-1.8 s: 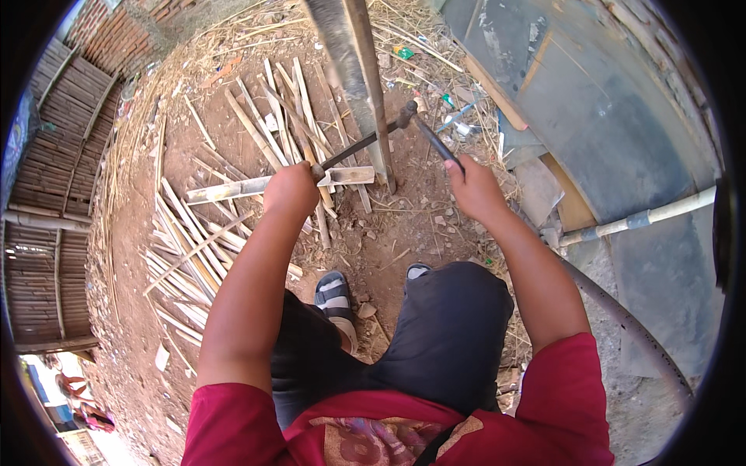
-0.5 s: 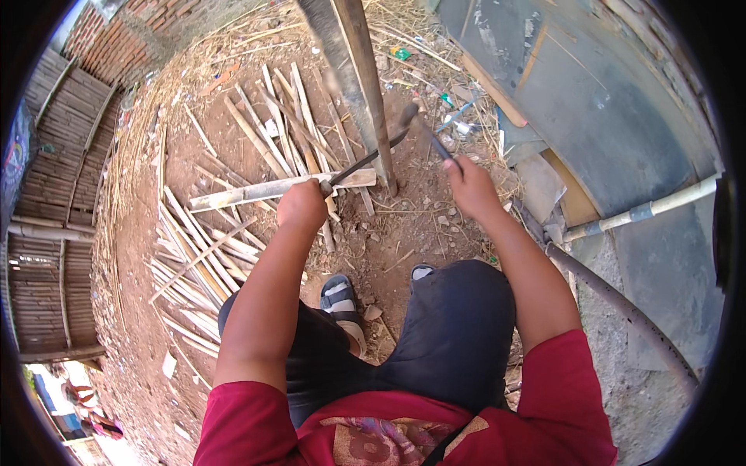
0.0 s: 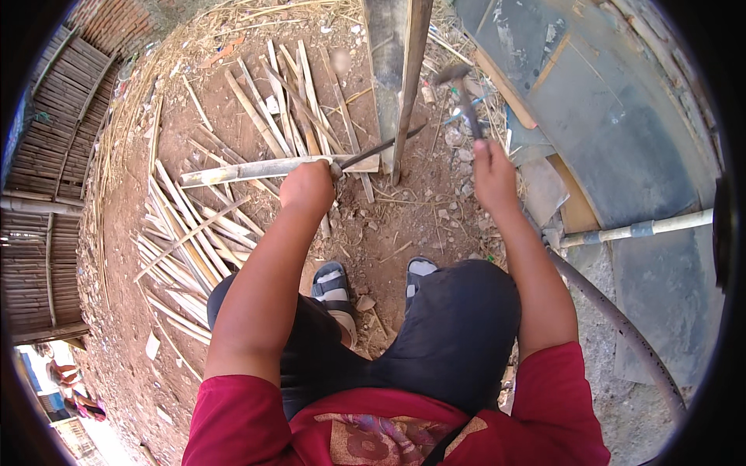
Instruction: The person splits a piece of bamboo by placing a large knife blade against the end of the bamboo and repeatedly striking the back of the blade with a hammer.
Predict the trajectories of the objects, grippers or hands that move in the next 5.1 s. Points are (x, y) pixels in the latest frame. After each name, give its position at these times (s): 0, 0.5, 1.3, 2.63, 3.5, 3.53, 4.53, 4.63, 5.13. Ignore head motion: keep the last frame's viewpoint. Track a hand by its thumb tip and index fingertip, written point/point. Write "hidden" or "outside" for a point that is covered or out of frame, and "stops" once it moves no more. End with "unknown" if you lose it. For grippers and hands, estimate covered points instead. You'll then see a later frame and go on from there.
hammer with dark handle: (467, 107) (473, 97) (460, 105) (458, 114) (462, 115) (468, 110) (443, 149) (447, 142) (458, 129)
long wide bamboo slat: (386, 64) (376, 63) (380, 72) (382, 79) (399, 67) (399, 66) (400, 62) (403, 63) (389, 63)
narrow split bamboo strip: (411, 64) (400, 64) (403, 71) (403, 78) (425, 63) (424, 63) (427, 59) (431, 60) (412, 60)
left hand: (328, 176)/(321, 177) (325, 180)/(321, 178) (332, 175)/(323, 178) (329, 184)/(324, 182) (345, 179)/(333, 177) (344, 178)/(333, 176) (338, 184)/(336, 181) stops
right hand: (478, 144)/(479, 156) (472, 140)/(476, 151) (468, 142)/(473, 154) (464, 145)/(468, 155) (468, 148)/(473, 159) (472, 144)/(476, 154) (450, 167)/(459, 177) (455, 164)/(461, 174) (467, 159)/(472, 168)

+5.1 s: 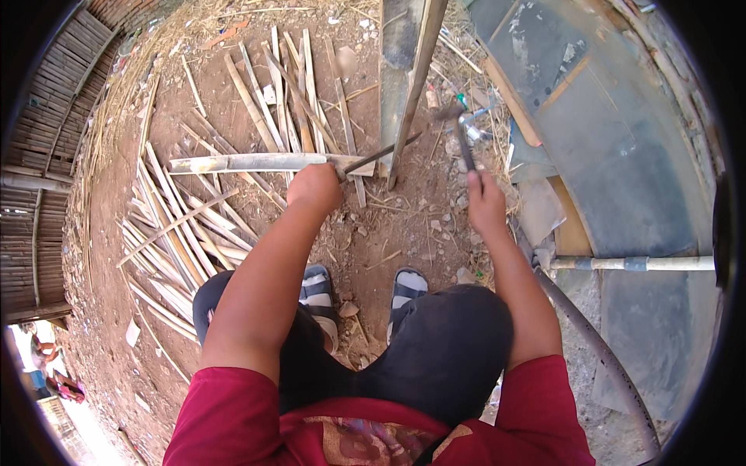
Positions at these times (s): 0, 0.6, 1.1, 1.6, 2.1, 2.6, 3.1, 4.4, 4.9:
hammer with dark handle: (463, 142) (457, 145) (444, 160) (459, 143) (481, 125) (484, 122) (472, 130) (462, 150) (437, 168)
long wide bamboo slat: (397, 64) (404, 71) (399, 76) (399, 80) (398, 82) (381, 82) (392, 84) (400, 81) (391, 77)
narrow split bamboo strip: (422, 64) (429, 71) (425, 75) (427, 78) (425, 80) (407, 79) (418, 82) (421, 82) (414, 79)
right hand: (468, 175)/(472, 184) (453, 176)/(462, 185) (453, 184)/(461, 192) (464, 170)/(466, 183) (476, 159)/(477, 170) (477, 155)/(477, 168) (460, 165)/(463, 175) (453, 178)/(457, 188) (444, 185)/(452, 196)

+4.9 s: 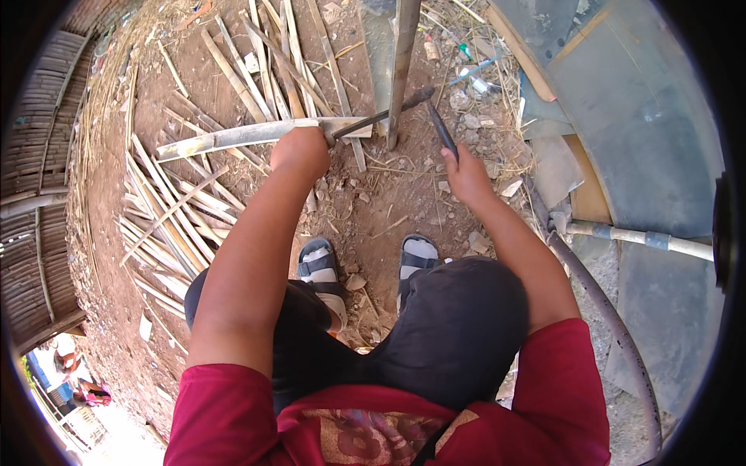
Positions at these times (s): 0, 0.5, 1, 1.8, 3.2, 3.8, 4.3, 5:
large knife with wooden handle: (361, 123) (359, 125) (356, 125) (399, 121) (230, 79) (230, 84) (252, 84) (269, 75)
hammer with dark handle: (441, 125) (457, 98) (476, 86) (507, 162) (517, 93) (528, 204) (521, 197) (505, 18)
long wide bamboo slat: (379, 26) (381, 26) (378, 32) (570, 158) (494, 36) (494, 36) (494, 36) (490, 43)
narrow split bamboo strip: (407, 28) (404, 29) (401, 37) (514, 51) (550, 252) stops
left hand: (317, 150)/(313, 146) (318, 152)/(313, 148) (318, 152)/(314, 148) (370, 150)/(366, 144) (232, 150)/(222, 157) (230, 147)/(221, 156) (253, 145)/(239, 156) (270, 142)/(255, 153)
right hand: (450, 143)/(459, 155) (462, 130)/(466, 137) (477, 118)/(476, 132) (514, 164)/(507, 181) (504, 131)/(511, 142) (529, 233)/(537, 221) (523, 222)/(528, 218) (480, 38)/(488, 45)

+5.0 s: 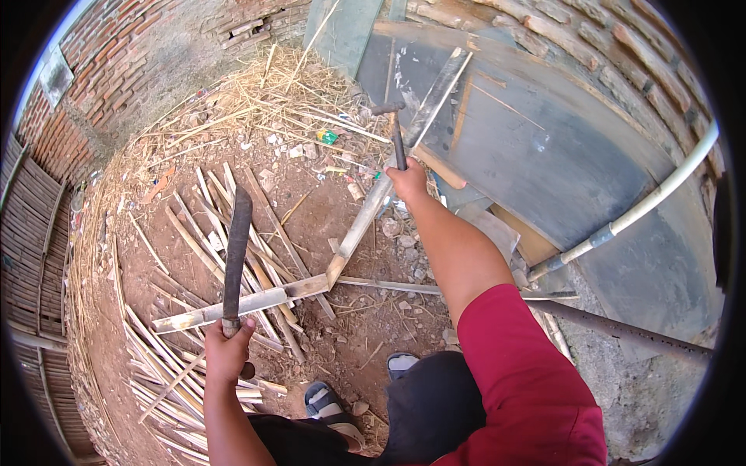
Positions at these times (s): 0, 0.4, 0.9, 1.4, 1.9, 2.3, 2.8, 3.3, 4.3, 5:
large knife with wooden handle: (234, 270) (225, 271) (154, 272) hidden hidden hidden (36, 305) (31, 326) (28, 336) (29, 322)
hammer with dark handle: (397, 140) (399, 131) (268, 176) (209, 292) (225, 323) (241, 336) (425, 234) (508, 189) (512, 191) (258, 260)
long wide bamboo slat: (394, 170) (384, 158) (262, 150) (169, 267) (150, 329) (168, 336) (182, 335) (183, 338) stops
left hand: (251, 322)/(242, 331) (245, 325)/(236, 333) (205, 326)/(199, 335) (90, 352)/(90, 360) (93, 380)/(72, 373) (104, 354)/(96, 371) (117, 332)/(115, 347) (108, 339)/(108, 351) (107, 342)/(106, 353) (117, 350)/(119, 366)
right hand: (384, 170)/(393, 172) (376, 162)/(385, 166) (290, 217)/(298, 208) (261, 304)/(260, 292) (283, 328)/(280, 314) (294, 338)/(291, 327) (436, 278)/(445, 272) (494, 190)/(490, 207) (502, 181)/(497, 190) (249, 338)/(266, 307)

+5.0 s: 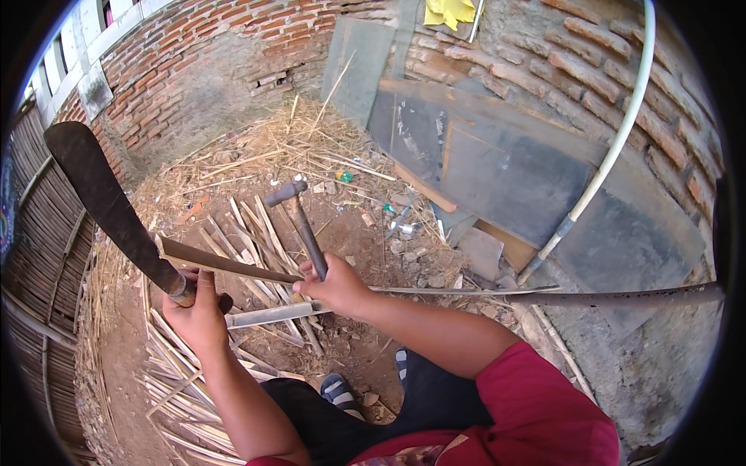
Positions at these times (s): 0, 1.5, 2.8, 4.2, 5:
large knife with wooden handle: (126, 231) (206, 216) (186, 188) (185, 203) (198, 211)
hammer with dark handle: (307, 233) (311, 222) (351, 208) outside (319, 64)
long wide bamboo slat: (247, 271) (286, 216) (290, 233) (273, 252) (272, 260)
left hand: (203, 265)/(198, 279) (218, 295)/(204, 310) (191, 273)/(166, 280) (163, 295)/(151, 278) (171, 303)/(161, 292)
right hand: (294, 286)/(307, 270) (315, 254)/(328, 250) (346, 248)/(363, 249) (400, 29)/(405, 21) (405, 102)/(417, 63)

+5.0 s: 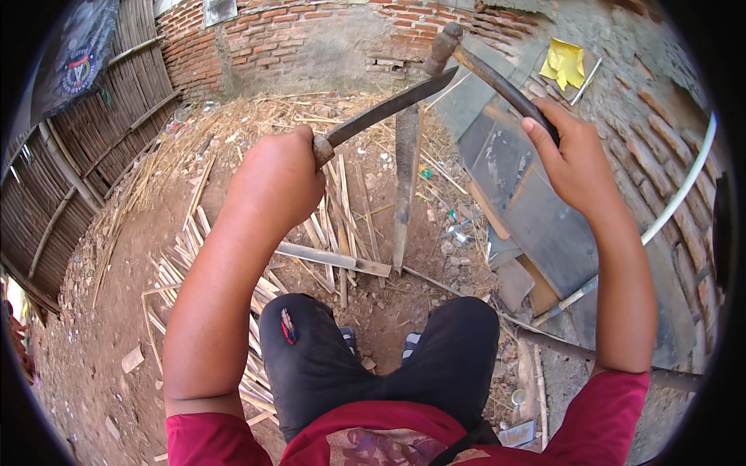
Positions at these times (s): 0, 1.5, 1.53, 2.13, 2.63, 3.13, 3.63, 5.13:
large knife with wooden handle: (371, 118) (379, 117) (379, 117) (382, 112) (391, 118) (385, 121) (382, 130) (378, 141)
hammer with dark handle: (492, 77) (570, 90) (572, 89) (561, 61) (495, 91) (555, 58) (499, 98) (494, 69)
long wide bamboo slat: (406, 175) (416, 188) (415, 187) (413, 180) (419, 180) (412, 184) (410, 186) (407, 188)
left hand: (305, 168)/(298, 158) (319, 163)/(313, 150) (316, 163)/(311, 150) (317, 164)/(311, 152) (321, 167)/(317, 154) (318, 170)/(316, 161) (320, 180)/(316, 168) (317, 190)/(312, 177)
right hand: (530, 119)/(539, 102) (556, 92)/(560, 85) (551, 94)/(555, 84) (558, 97)/(563, 86) (527, 116)/(533, 101) (551, 94)/(555, 85) (538, 116)/(543, 98) (525, 104)/(532, 97)

